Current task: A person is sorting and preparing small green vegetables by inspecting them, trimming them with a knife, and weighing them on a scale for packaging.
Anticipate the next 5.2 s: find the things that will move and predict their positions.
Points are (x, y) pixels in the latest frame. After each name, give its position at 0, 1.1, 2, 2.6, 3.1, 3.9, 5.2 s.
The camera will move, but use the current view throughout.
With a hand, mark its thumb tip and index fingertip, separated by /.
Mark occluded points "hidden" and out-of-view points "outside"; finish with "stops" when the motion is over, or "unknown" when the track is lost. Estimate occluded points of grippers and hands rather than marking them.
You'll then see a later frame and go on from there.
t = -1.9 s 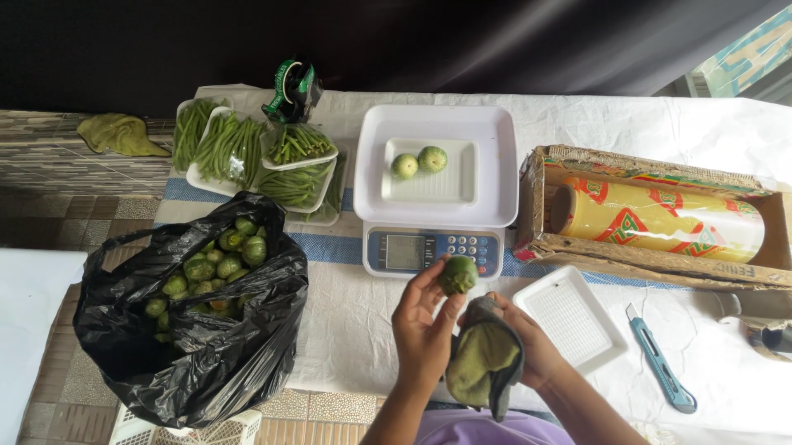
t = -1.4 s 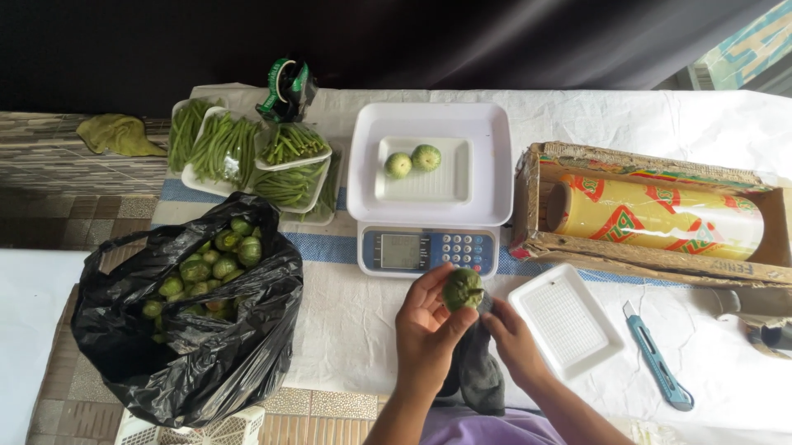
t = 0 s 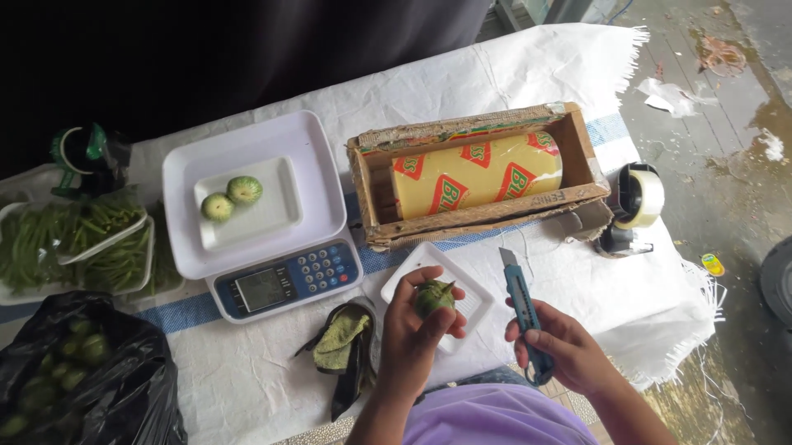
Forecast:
larger round green eggplant: (433, 300) (404, 331) (402, 328) (403, 325) (399, 330) (401, 329) (390, 334)
blue utility knife: (525, 314) (426, 399) (426, 376) (418, 366) (419, 363) (419, 354) (417, 355)
left hand: (448, 309)/(440, 276) (398, 334)/(407, 293) (396, 332)/(407, 292) (397, 322)/(415, 291) (396, 331)/(409, 298) (399, 326)/(417, 299) (416, 337)/(391, 319)
right hand: (527, 337)/(508, 308) (457, 390)/(435, 316) (448, 376)/(428, 319) (439, 374)/(419, 313) (434, 369)/(418, 313) (435, 364)/(419, 311) (444, 362)/(425, 309)

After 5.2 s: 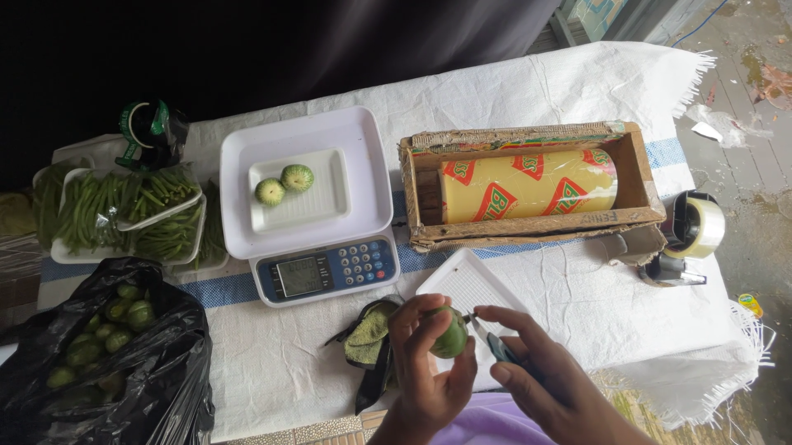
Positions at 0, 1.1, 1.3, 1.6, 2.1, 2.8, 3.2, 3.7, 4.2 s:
larger round green eggplant: (445, 333) (463, 334) (462, 333) (449, 325) (454, 329) (449, 326) (436, 325) (437, 330) (442, 330)
left hand: (470, 338)/(450, 318) (483, 361)/(458, 301) (483, 355)/(457, 302) (468, 351)/(442, 293) (468, 351)/(448, 295) (462, 344)/(450, 293) (444, 336)/(441, 292) (458, 352)/(429, 298) (475, 357)/(435, 317)
right hand: (496, 367)/(475, 312) (503, 371)/(493, 323) (500, 365)/(493, 321) (495, 372)/(480, 311) (493, 366)/(482, 317) (487, 363)/(477, 315) (485, 367)/(472, 298) (484, 370)/(474, 296) (484, 367)/(477, 312)

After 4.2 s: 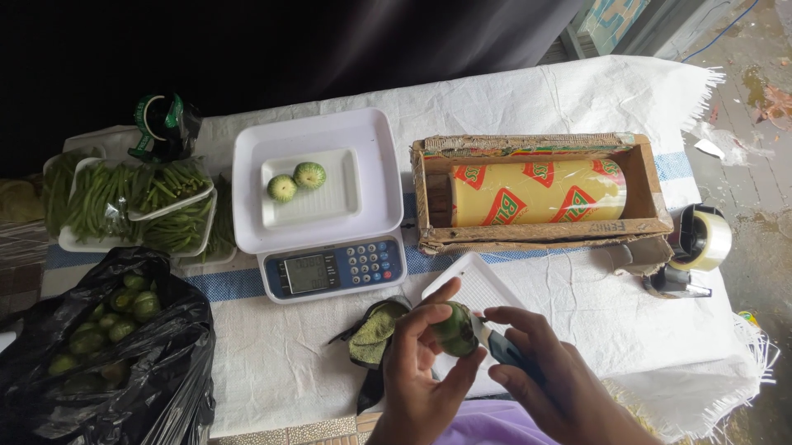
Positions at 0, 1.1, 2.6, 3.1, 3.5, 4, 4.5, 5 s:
larger round green eggplant: (455, 330) (460, 340) (461, 338) (460, 339) (446, 323) (359, 281) (297, 203) (307, 195)
blue utility knife: (509, 352) (508, 351) (516, 365) (513, 369) (529, 310) (572, 303) (560, 306) (561, 301)
left hand: (487, 358)/(450, 317) (486, 346)/(464, 326) (466, 371)/(479, 299) (469, 370)/(478, 300) (460, 354)/(439, 291) (371, 288)/(347, 266) (308, 215)/(292, 190) (311, 211)/(296, 184)
right hand: (495, 369)/(488, 315) (496, 368)/(489, 321) (508, 386)/(494, 318) (497, 392)/(483, 329) (521, 322)/(513, 285) (561, 304)/(570, 281) (546, 305)/(554, 282) (551, 302)/(563, 280)

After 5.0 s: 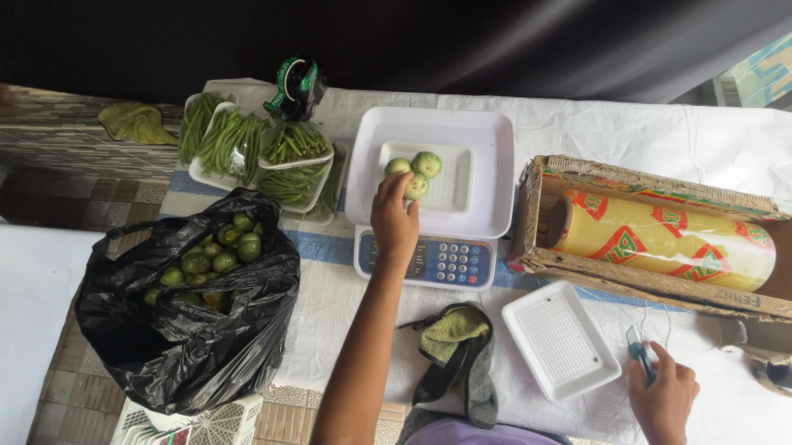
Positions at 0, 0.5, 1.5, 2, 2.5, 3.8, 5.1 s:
small round green eggplant: hidden hidden hidden hidden hidden (362, 375) (472, 337)
green and gray cloth: (455, 355) (455, 355) (420, 358) (425, 346) (434, 341) (422, 376) (475, 351)
blue utility knife: (643, 362) (642, 364) hidden hidden hidden (653, 397) (653, 397)
left hand: (414, 203)/(411, 174) (410, 202)/(409, 177) (266, 378)/(266, 379) (160, 325)/(164, 319) (160, 311)/(150, 298) (377, 386)/(356, 357) (465, 347)/(470, 317)
right hand: (632, 361)/(651, 341) (629, 362)/(659, 343) (441, 352)/(435, 324) (440, 344)/(436, 324) (446, 343)/(443, 326) (462, 368)/(461, 362) (585, 361)/(586, 343)

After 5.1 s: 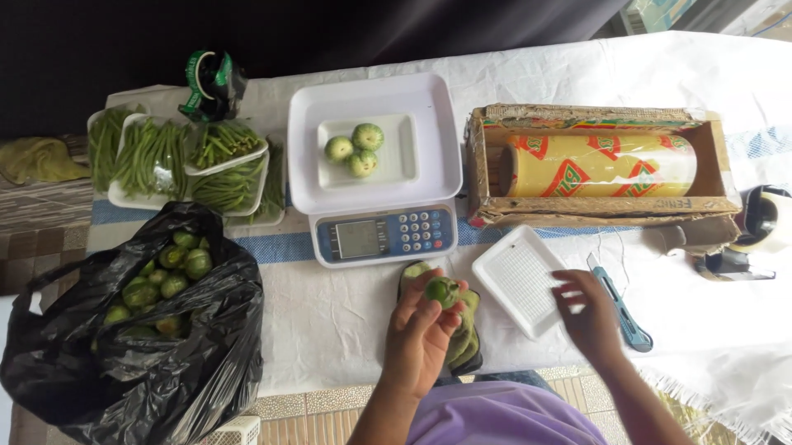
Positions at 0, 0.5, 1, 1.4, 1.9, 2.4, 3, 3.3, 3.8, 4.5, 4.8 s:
small round green eggplant: (442, 293) (527, 293) (567, 296) (567, 290) (572, 290) (572, 292) (557, 299) (554, 301) (550, 311) (542, 308) (538, 312)
blue utility knife: (620, 307) (615, 297) (613, 332) (598, 343) (600, 339) (598, 335) (595, 335) (589, 330) (590, 330) (578, 342) (585, 339)
left hand: (438, 304)/(437, 274) (524, 304)/(523, 274) (586, 319)/(567, 273) (585, 314)/(571, 272) (590, 315)/(575, 273) (590, 316)/(577, 280) (567, 315)/(556, 274) (566, 315)/(558, 274) (546, 299)/(570, 287) (551, 309)/(561, 292) (528, 301)/(556, 303)
right hand: (554, 293)/(551, 277) (613, 317)/(622, 297) (620, 346)/(603, 278) (599, 359)/(576, 292) (602, 353)/(577, 293) (601, 349)/(572, 297) (597, 349)/(563, 291) (591, 342)/(559, 297) (590, 346)/(561, 304) (574, 359)/(553, 307) (576, 356)/(554, 304)

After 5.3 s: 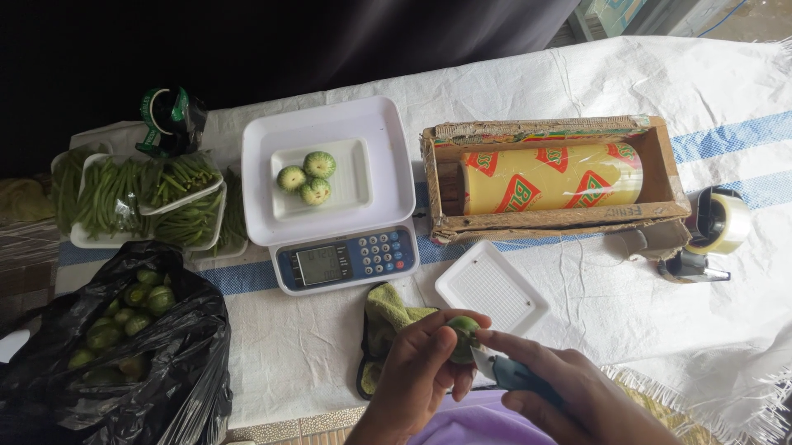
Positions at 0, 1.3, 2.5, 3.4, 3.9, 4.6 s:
small round green eggplant: (463, 339) (452, 348) (352, 244) (339, 179) (340, 183) (332, 198)
blue utility knife: (517, 376) (516, 375) (575, 294) (567, 308) (561, 305) (556, 336)
left hand: (448, 332)/(484, 322) (472, 370)/(451, 332) (359, 261)/(336, 234) (344, 190)/(338, 171) (355, 194)/(336, 171) (410, 362)/(391, 384)
right hand: (507, 399)/(485, 332) (506, 393)/(487, 336) (570, 300)/(571, 275) (558, 312)/(568, 285) (558, 305)/(579, 277) (485, 310)/(487, 298)

